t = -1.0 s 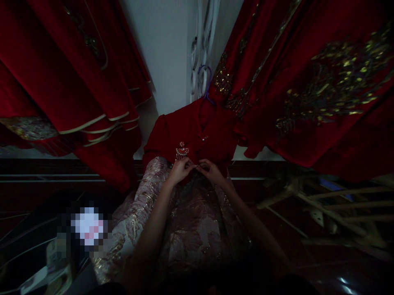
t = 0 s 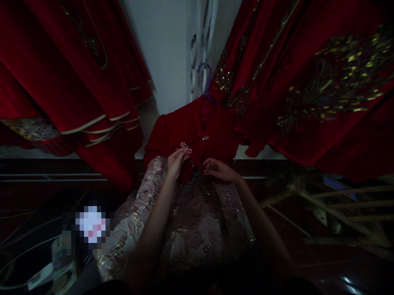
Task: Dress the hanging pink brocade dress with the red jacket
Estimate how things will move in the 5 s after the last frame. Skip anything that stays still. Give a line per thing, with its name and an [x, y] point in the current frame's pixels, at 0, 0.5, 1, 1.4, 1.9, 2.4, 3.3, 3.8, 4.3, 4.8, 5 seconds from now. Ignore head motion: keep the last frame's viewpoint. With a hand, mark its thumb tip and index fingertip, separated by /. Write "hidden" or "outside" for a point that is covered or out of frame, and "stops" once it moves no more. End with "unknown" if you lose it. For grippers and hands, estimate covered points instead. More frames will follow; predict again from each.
red jacket with jeweled clasps: [194, 138] [194, 128] [207, 146] [207, 147] [207, 147] [203, 147] [207, 149] [204, 156] [201, 116] stops
left hand: [186, 150]/[188, 148] [205, 143]/[204, 138] [207, 137]/[206, 136] [204, 139]/[206, 139] [204, 135]/[204, 136] [199, 135]/[205, 133] [205, 134]/[208, 135] [204, 139]/[200, 139] [180, 124]/[174, 121] [173, 127]/[172, 121] [178, 132]/[174, 134]
right hand: [206, 171]/[203, 167] [211, 178]/[210, 174] [214, 180]/[212, 175] [213, 180]/[210, 175] [211, 181]/[208, 175] [212, 127]/[211, 125] [219, 117]/[218, 109] [204, 112]/[203, 107] [232, 122]/[233, 119] stops

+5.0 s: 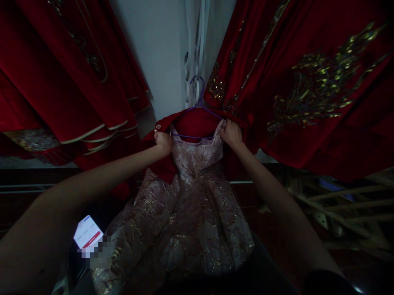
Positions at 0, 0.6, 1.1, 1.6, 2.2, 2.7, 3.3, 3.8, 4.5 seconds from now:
red jacket with jeweled clasps: [195, 124] [195, 126] [194, 134] [158, 158] [155, 153] stops
pink brocade dress: [187, 209] [187, 209] [186, 212] [187, 210] [186, 213] [187, 219] stops
left hand: [174, 139]/[170, 141] [166, 138]/[160, 141] [158, 127]/[157, 133] [167, 125]/[169, 125] [150, 146]/[149, 149] [196, 147]/[196, 148] [195, 156]/[195, 156] [194, 156]/[194, 156] [200, 156]/[200, 155]
right hand: [224, 129]/[226, 123] [225, 127]/[229, 124] [229, 132]/[233, 135] [231, 128]/[229, 128] [234, 143]/[235, 146] [228, 151]/[227, 153] [248, 145]/[243, 146] [246, 140]/[242, 142] [224, 123]/[222, 125]

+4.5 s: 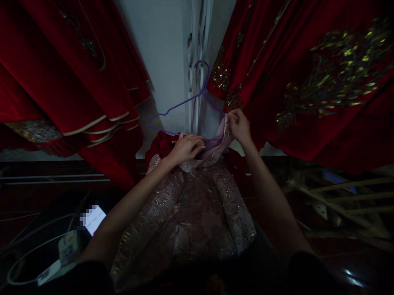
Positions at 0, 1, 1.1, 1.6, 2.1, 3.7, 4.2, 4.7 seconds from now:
red jacket with jeweled clasps: [160, 146] [160, 146] [160, 146] [160, 146] [169, 158] [176, 124] [185, 138] [198, 121]
left hand: [204, 148]/[204, 148] [150, 123]/[150, 124] [149, 126]/[149, 126] [168, 114]/[166, 114] [171, 135]/[168, 131] [184, 136]/[188, 128] [185, 117]/[184, 118] [187, 119]/[179, 112]
right hand: [230, 114]/[227, 116] [234, 111]/[229, 111] [234, 111]/[229, 111] [233, 111]/[229, 111] [232, 111]/[228, 113] [222, 106]/[228, 113] [212, 111]/[216, 115] [250, 111]/[248, 104]

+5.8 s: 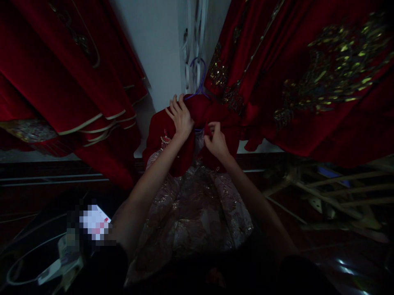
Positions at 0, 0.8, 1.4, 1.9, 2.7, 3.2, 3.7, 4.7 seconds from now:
red jacket with jeweled clasps: [197, 119] [192, 125] [192, 127] [192, 127] [192, 126] [191, 128] [192, 128] [192, 134]
left hand: [195, 114]/[188, 98] [193, 134]/[193, 133] [192, 139]/[192, 131] [195, 139]/[196, 138] [198, 140]/[198, 140] [194, 138]/[200, 137] [202, 136]/[207, 137] [182, 147]/[183, 143]
right hand: [208, 136]/[207, 126] [203, 135]/[203, 129] [200, 137]/[198, 131] [201, 137]/[199, 133] [201, 138]/[199, 129] [196, 152]/[201, 130] [230, 143]/[225, 135] [220, 153]/[225, 146]

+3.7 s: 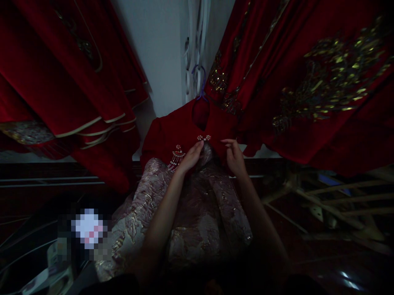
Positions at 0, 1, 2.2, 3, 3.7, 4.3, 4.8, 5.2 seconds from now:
left hand: [201, 141]/[206, 142] [181, 151]/[182, 147] [182, 149]/[180, 145] [184, 154]/[181, 152] [182, 171]/[186, 167] stops
right hand: [229, 148]/[224, 141] [218, 159]/[224, 151] [185, 150]/[183, 142] [194, 153]/[193, 148] [201, 168]/[202, 163] [198, 167]/[200, 165] [189, 165]/[190, 165] [190, 168]/[190, 166]

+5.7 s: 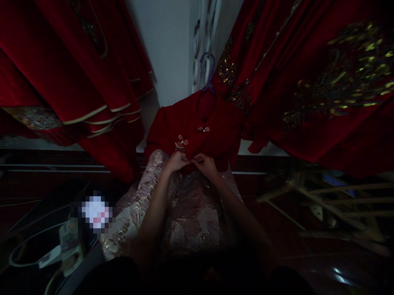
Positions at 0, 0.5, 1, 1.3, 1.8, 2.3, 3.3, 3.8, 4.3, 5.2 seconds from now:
red jacket with jeweled clasps: [195, 132] [195, 132] [196, 132] [196, 132] [196, 132] [196, 131] [196, 132] [196, 132] [197, 133] [203, 141]
left hand: [191, 162]/[189, 163] [190, 162]/[187, 162] [193, 163]/[188, 163] [190, 163]/[189, 163] [189, 161]/[188, 161] [187, 161]/[188, 159] [193, 161]/[189, 158] [196, 160]/[192, 154] [185, 144]/[187, 143] [206, 132]/[206, 128]
right hand: [194, 161]/[194, 159] [194, 161]/[194, 159] [195, 160]/[194, 158] [195, 159]/[194, 158] [195, 160]/[194, 158] [196, 160]/[195, 156] [196, 162]/[195, 159] [198, 162]/[197, 160] [204, 168]/[203, 166] [212, 168]/[210, 166]

